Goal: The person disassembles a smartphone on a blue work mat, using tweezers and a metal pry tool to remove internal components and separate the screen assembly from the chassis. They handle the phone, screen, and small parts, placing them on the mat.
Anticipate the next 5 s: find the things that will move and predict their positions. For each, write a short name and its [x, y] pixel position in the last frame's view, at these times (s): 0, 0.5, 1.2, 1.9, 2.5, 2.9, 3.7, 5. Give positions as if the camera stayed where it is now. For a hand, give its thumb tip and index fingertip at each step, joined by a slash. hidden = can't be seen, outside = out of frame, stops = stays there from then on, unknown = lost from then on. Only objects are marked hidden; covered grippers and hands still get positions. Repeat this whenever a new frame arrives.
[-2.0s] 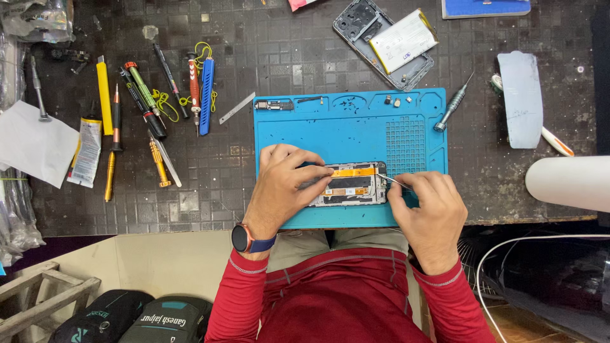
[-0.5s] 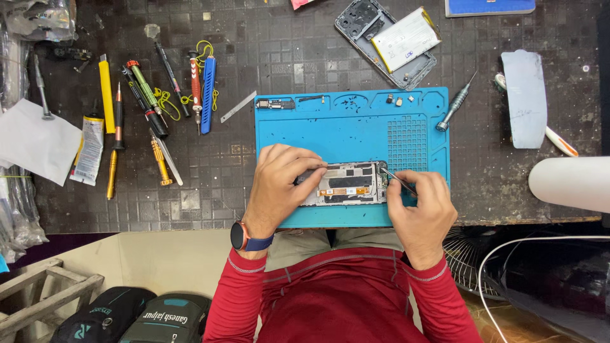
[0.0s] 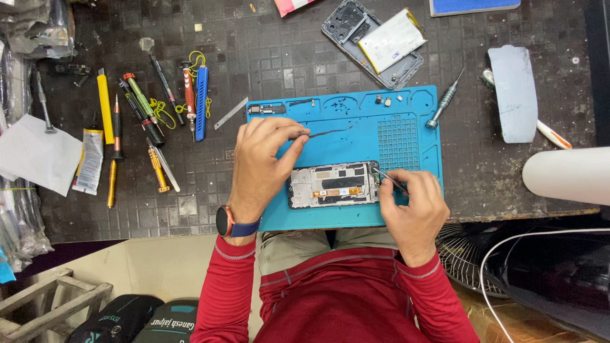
orange flex cable: [326, 132] [406, 102] [405, 95] [400, 97] stops
left hand: [305, 140]/[303, 135] [388, 103]/[387, 99] [373, 98]/[373, 93] [305, 158]/[305, 151] [300, 171]/[297, 166] [305, 172]/[300, 165] [311, 167]/[307, 160] [346, 162]/[342, 154]

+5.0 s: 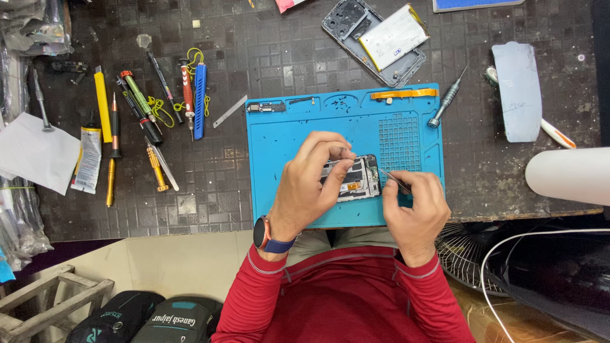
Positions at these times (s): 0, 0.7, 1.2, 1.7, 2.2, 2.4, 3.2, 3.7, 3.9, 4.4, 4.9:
opened smartphone chassis: [341, 179] [334, 180] [334, 180] [336, 180] [332, 179] stops
metal tweezers: [400, 184] [400, 184] [400, 184] [394, 189] [387, 188] [384, 186] [386, 190] [383, 186] [394, 180] [399, 200] [443, 188]
left hand: [347, 161]/[344, 153] [328, 146]/[342, 147] [318, 142]/[333, 141] [335, 154]/[334, 140] [356, 165]/[353, 150] [359, 167]/[354, 151] [363, 170]/[358, 152] [363, 171]/[357, 151] [359, 169]/[356, 150] [359, 169]/[354, 149] [333, 204]/[299, 139]
right hand: [392, 179]/[397, 174] [391, 178]/[396, 174] [393, 179]/[398, 174] [390, 188]/[393, 181] [387, 190]/[389, 181] [388, 190]/[389, 181] [385, 193]/[390, 187] [385, 192]/[388, 185] [393, 187]/[399, 181] [394, 198]/[399, 187] [473, 196]/[475, 196]

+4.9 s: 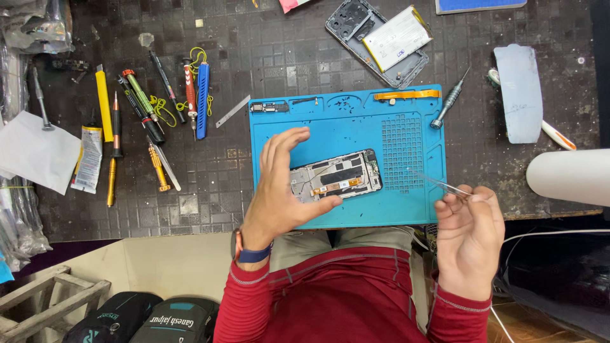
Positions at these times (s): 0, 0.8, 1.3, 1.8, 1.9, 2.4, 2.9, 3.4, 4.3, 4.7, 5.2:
opened smartphone chassis: [334, 177] [329, 191] [326, 182] [326, 182] [326, 182] [329, 187] [332, 182] stops
metal tweezers: [446, 186] [393, 211] [409, 229] [386, 224] [379, 226] [388, 208] [384, 198] [380, 196] [389, 186] [407, 179] [434, 162]
small circuit board with wire: [373, 164] [373, 164] [373, 164] [373, 164] [373, 164] [373, 164] [373, 164] [373, 164] [374, 165] [395, 158] [421, 139]
left hand: [337, 202]/[304, 137] [309, 215]/[294, 166] [367, 235]/[362, 222] [350, 215]/[347, 212] [348, 215]/[346, 208] [356, 207]/[331, 153] [360, 204]/[329, 146] stops
right hand: [475, 194]/[477, 194] [410, 230]/[390, 213] [376, 228]/[381, 226] [399, 226]/[403, 218] [390, 233]/[395, 225] [383, 205]/[388, 196] [379, 201]/[383, 187] [375, 197]/[382, 186] [387, 195]/[396, 190] [407, 191]/[415, 184] [434, 172]/[441, 167]

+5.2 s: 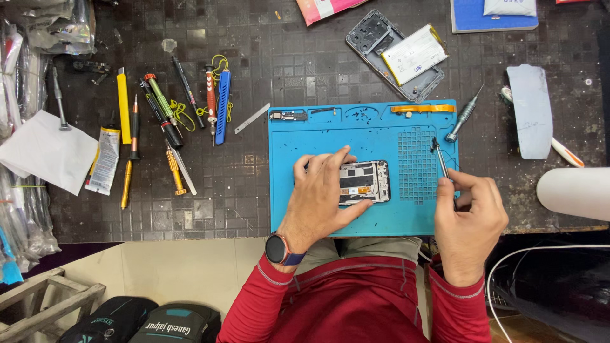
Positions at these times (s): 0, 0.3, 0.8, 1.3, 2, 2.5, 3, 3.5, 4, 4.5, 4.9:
metal tweezers: [444, 169] [422, 154] [350, 124] [344, 107] [390, 110] [414, 178] [402, 176] [395, 170] [392, 180] [404, 178] [431, 176]
small circuit board with wire: [435, 145] [408, 133] [325, 117] [319, 113] stops
right hand: [444, 179]/[452, 174] [428, 167]/[432, 158] [357, 129]/[355, 120] [350, 108]/[351, 104] [403, 118]/[399, 105] [418, 183]/[419, 171] [409, 181]/[409, 171] [404, 173]/[403, 172] [396, 192]/[400, 180] [408, 189]/[409, 182] [431, 177]/[440, 175]

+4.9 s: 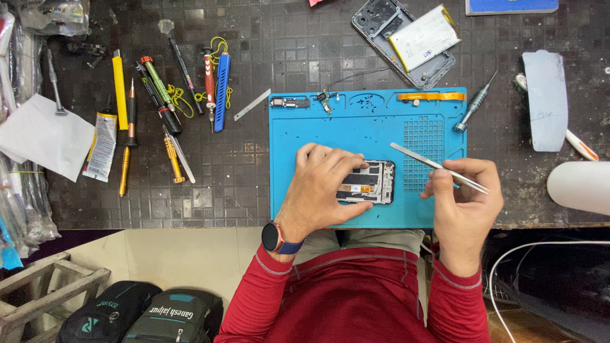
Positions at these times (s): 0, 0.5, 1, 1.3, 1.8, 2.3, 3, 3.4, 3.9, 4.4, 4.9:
metal tweezers: [439, 168] [426, 176] [458, 192] [440, 189] [433, 183] [427, 181] [406, 206] stops
right hand: [439, 169]/[448, 166] [434, 185]/[439, 180] [419, 178]/[447, 172] [412, 177]/[423, 174] [406, 170]/[413, 173] [399, 168]/[408, 167] [386, 184]/[397, 187] stops

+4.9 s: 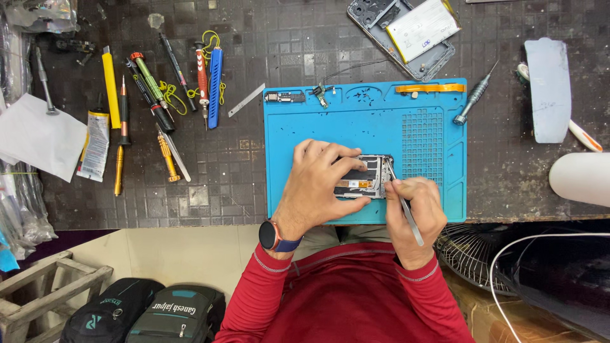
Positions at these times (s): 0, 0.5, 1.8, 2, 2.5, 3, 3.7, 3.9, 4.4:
metal tweezers: [405, 205] [418, 211] [365, 122] [365, 122] [362, 129] stops
tiny phone component: hidden [393, 163] [333, 95] [333, 93] [330, 98] [331, 96] stops
right hand: [387, 183]/[397, 186] [396, 187]/[409, 192] [344, 112]/[351, 105] [346, 115]/[354, 103] [350, 124]/[347, 112] stops

